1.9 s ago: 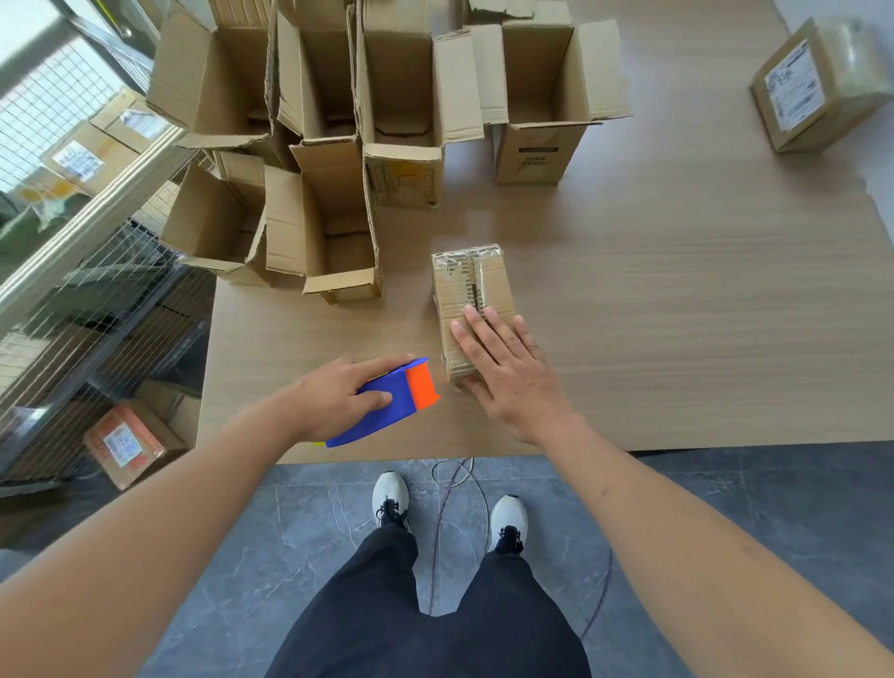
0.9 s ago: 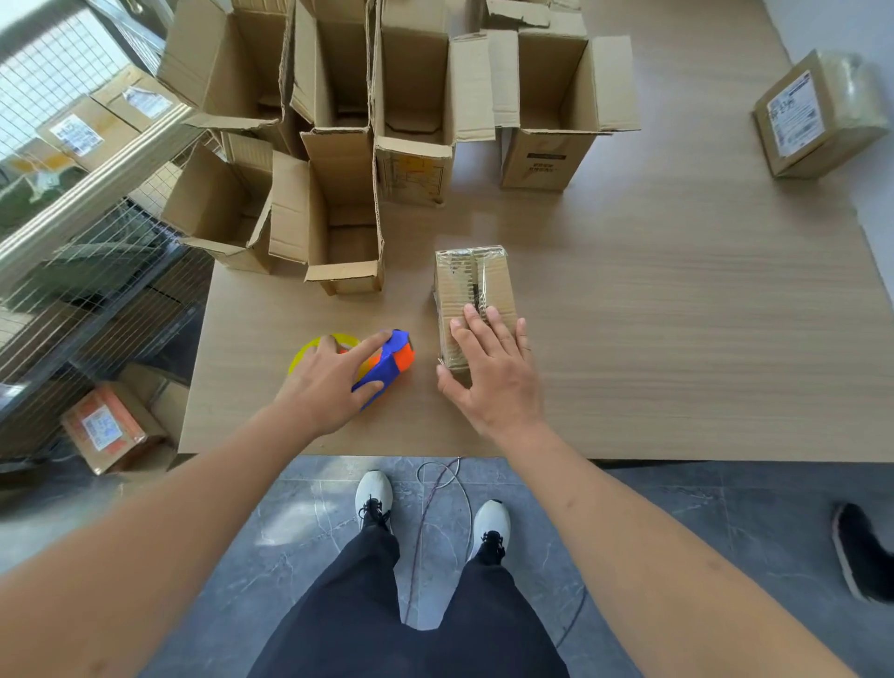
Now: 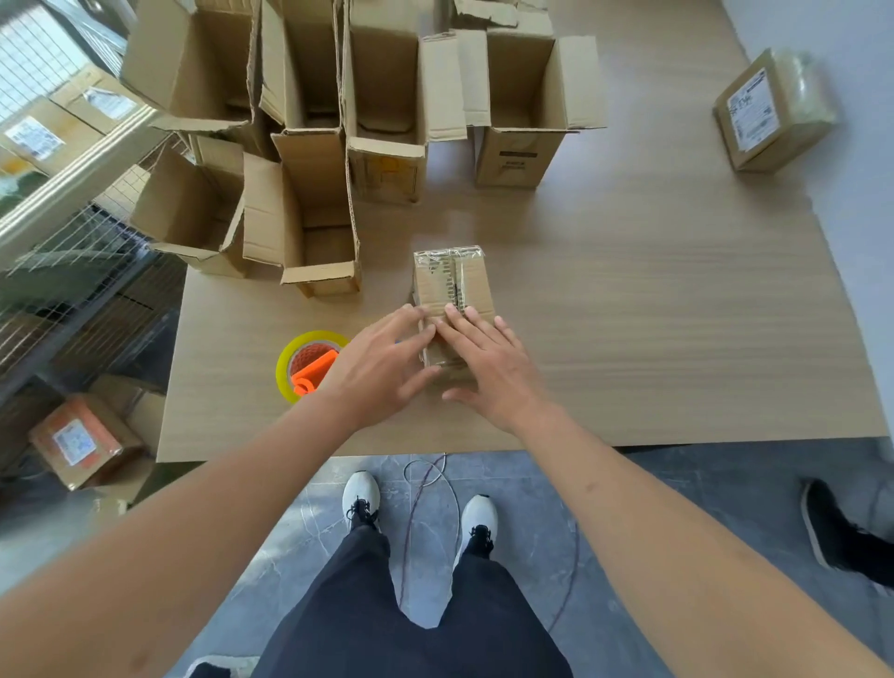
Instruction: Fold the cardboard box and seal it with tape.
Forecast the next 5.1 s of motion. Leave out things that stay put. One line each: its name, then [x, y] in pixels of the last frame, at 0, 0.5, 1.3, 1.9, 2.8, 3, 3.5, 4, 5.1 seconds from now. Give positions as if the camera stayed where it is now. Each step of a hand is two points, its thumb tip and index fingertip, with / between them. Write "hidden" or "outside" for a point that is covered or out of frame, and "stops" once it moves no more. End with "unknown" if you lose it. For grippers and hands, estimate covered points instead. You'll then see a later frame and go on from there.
small taped cardboard box: [454, 305] [467, 314] [469, 314] [470, 316] [512, 328] [509, 336] [492, 326] [504, 309] [498, 310]
left hand: [433, 369]/[425, 326] [425, 385]/[433, 337] [456, 387]/[437, 344] [439, 388]/[444, 335] [504, 369]/[510, 369] [484, 350]/[504, 340] [459, 387]/[481, 335] [462, 384]/[479, 338] [455, 376]/[467, 341]
right hand: [445, 395]/[442, 314] [490, 379]/[478, 349] [500, 374]/[496, 366] [504, 379]/[496, 364] [513, 395]/[543, 335] [527, 399]/[539, 317] [541, 333]/[500, 279] [491, 386]/[494, 314] [506, 379]/[499, 318]

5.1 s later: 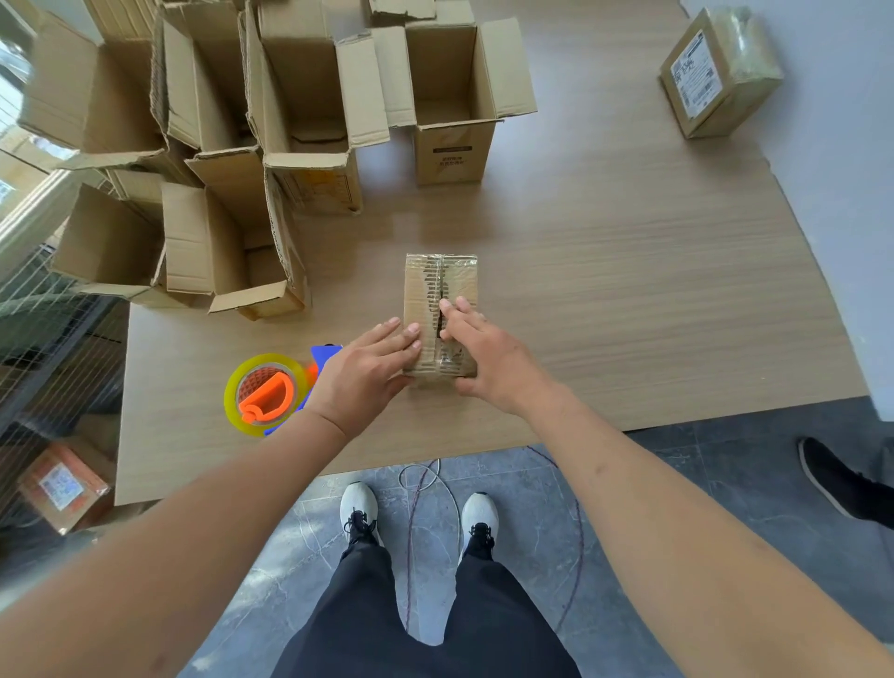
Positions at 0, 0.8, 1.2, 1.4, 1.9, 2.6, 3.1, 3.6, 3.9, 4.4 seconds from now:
small taped cardboard box: [440, 313] [422, 314] [422, 310] [422, 310] [416, 310] [400, 254] [622, 190] outside outside outside
left hand: [403, 386]/[411, 349] [351, 371]/[367, 333] [344, 365]/[357, 330] [345, 366]/[356, 330] [333, 343]/[343, 297] [270, 249]/[272, 175] [386, 95]/outside [826, 220]/[746, 129] outside/[849, 116] outside/[866, 46]
right hand: [456, 383]/[443, 321] [393, 376]/[419, 313] [392, 360]/[421, 302] [394, 363]/[423, 301] [386, 356]/[398, 279] [330, 276]/[383, 180] [539, 194]/[641, 37] outside outside outside

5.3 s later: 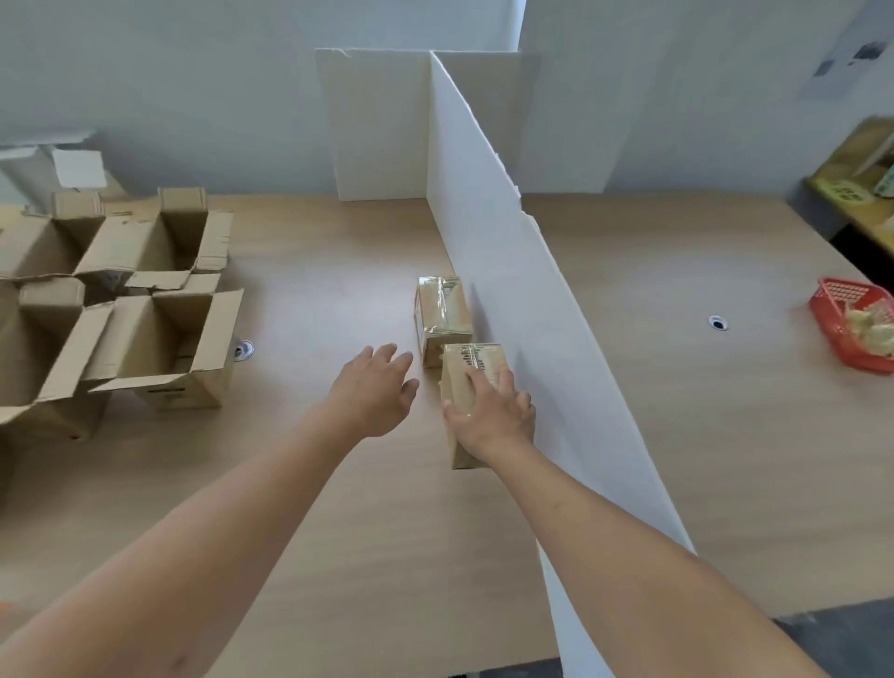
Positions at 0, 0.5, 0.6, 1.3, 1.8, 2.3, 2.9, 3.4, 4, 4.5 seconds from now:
small taped cardboard box: [478, 401] [469, 395] [468, 391] [466, 382] stops
left hand: [412, 379]/[404, 356] [420, 372]/[414, 358] [422, 375]/[416, 359] [391, 368]/[388, 347] [294, 350]/[294, 326] [104, 481]/[108, 436] outside outside outside outside
right hand: [447, 402]/[469, 371] [439, 390]/[458, 364] [438, 390]/[458, 363] [415, 365]/[428, 345] [319, 342]/[344, 320] [145, 451]/[182, 414] outside outside outside outside

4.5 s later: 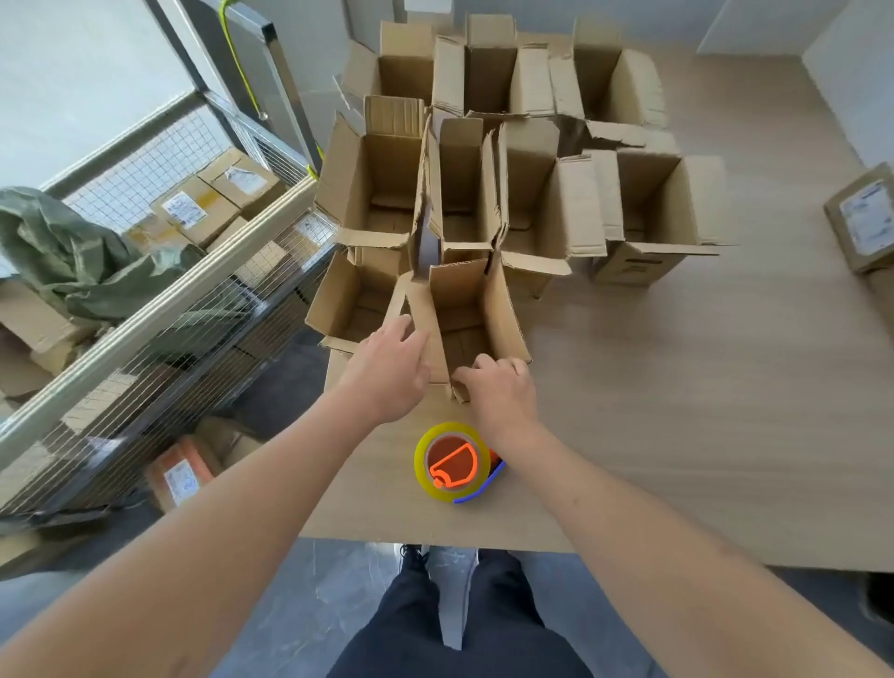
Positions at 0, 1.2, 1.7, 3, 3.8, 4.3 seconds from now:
blue and orange tape dispenser: [458, 463] [458, 463] [458, 463] [466, 453] [534, 420] [547, 427]
small cardboard box with torn flaps: [468, 324] [624, 406] [620, 413] [586, 417] [573, 451] [600, 455]
left hand: [426, 360]/[424, 333] [634, 458]/[623, 372] [610, 419]/[582, 404] [484, 495]/[485, 419] [541, 461]/[568, 386] [539, 476]/[602, 418]
right hand: [476, 391]/[458, 385] [685, 435]/[668, 438] [671, 391]/[658, 379] [626, 430]/[615, 408] [608, 457]/[598, 435] [632, 477]/[624, 420]

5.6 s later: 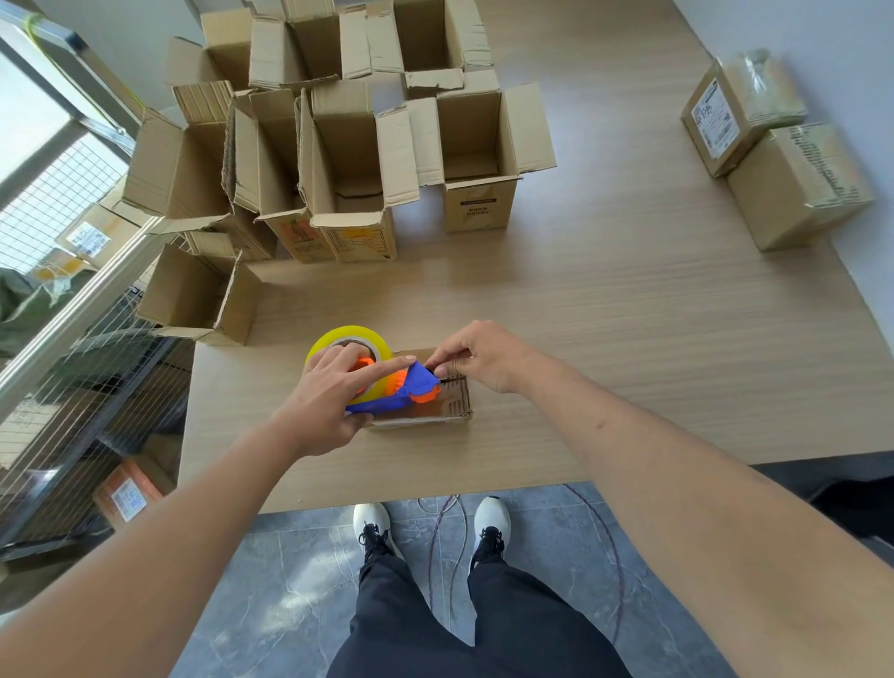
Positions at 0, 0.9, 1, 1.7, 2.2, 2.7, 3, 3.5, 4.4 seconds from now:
blue and orange tape dispenser: [372, 375] [374, 371] [373, 372] [367, 383] [365, 386] [367, 384] [369, 381] [368, 382] [269, 398]
small cardboard box with torn flaps: [423, 390] [423, 390] [423, 390] [423, 390] [423, 390] [423, 390] [423, 390] [422, 388] [396, 392]
left hand: [367, 421]/[405, 354] [368, 421]/[404, 353] [368, 418]/[405, 351] [371, 421]/[398, 366] [370, 422]/[400, 367] [370, 424]/[402, 368] [368, 424]/[403, 369] [370, 424]/[406, 368] [285, 406]/[326, 371]
right hand: [442, 372]/[429, 365] [437, 366]/[427, 365] [434, 365]/[427, 362] [458, 371]/[451, 373] [509, 381]/[501, 382] [485, 371]/[490, 382] [474, 375]/[479, 383] [476, 363]/[466, 340] [455, 352]/[439, 350]

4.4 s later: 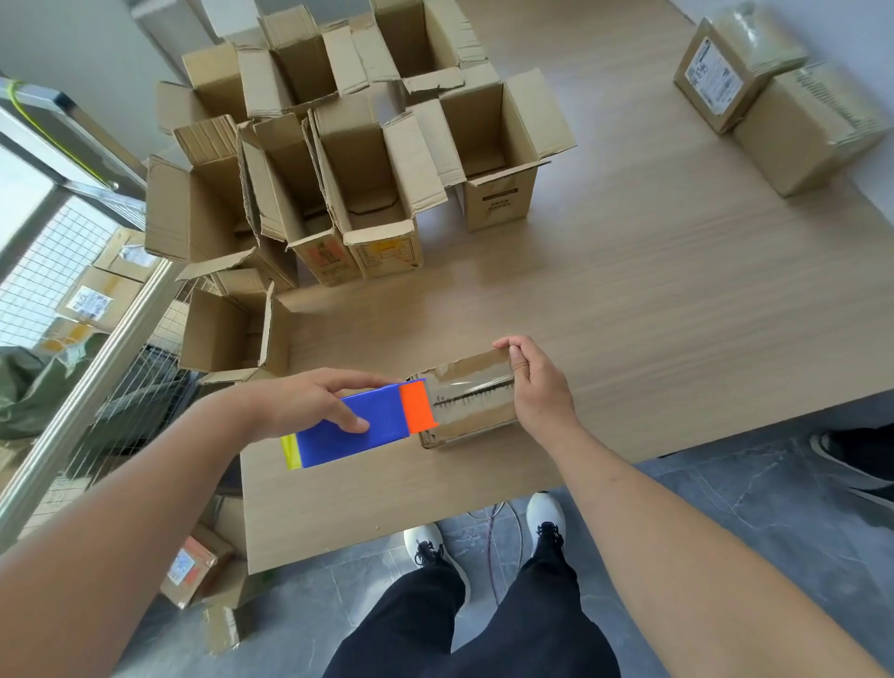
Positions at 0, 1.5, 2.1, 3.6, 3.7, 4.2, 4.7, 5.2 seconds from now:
blue and orange tape dispenser: [358, 424] [328, 490] [344, 467] [383, 505] [363, 509] [372, 495] [388, 482] [384, 484]
small cardboard box with torn flaps: [467, 397] [453, 388] [443, 369] [446, 381] [446, 381] [446, 381] [446, 381] [441, 370]
left hand: [369, 430]/[398, 387] [336, 460]/[365, 432] [345, 472]/[357, 412] [374, 493]/[402, 444] [356, 493]/[385, 449] [374, 473]/[399, 438] [384, 464]/[405, 427] [376, 474]/[396, 434]
right hand: [516, 346]/[498, 347] [409, 400]/[465, 340] [459, 427]/[408, 358] [480, 419]/[480, 427] [506, 409]/[505, 414] [510, 405]/[508, 408] [503, 398]/[502, 368] [448, 426]/[430, 390]

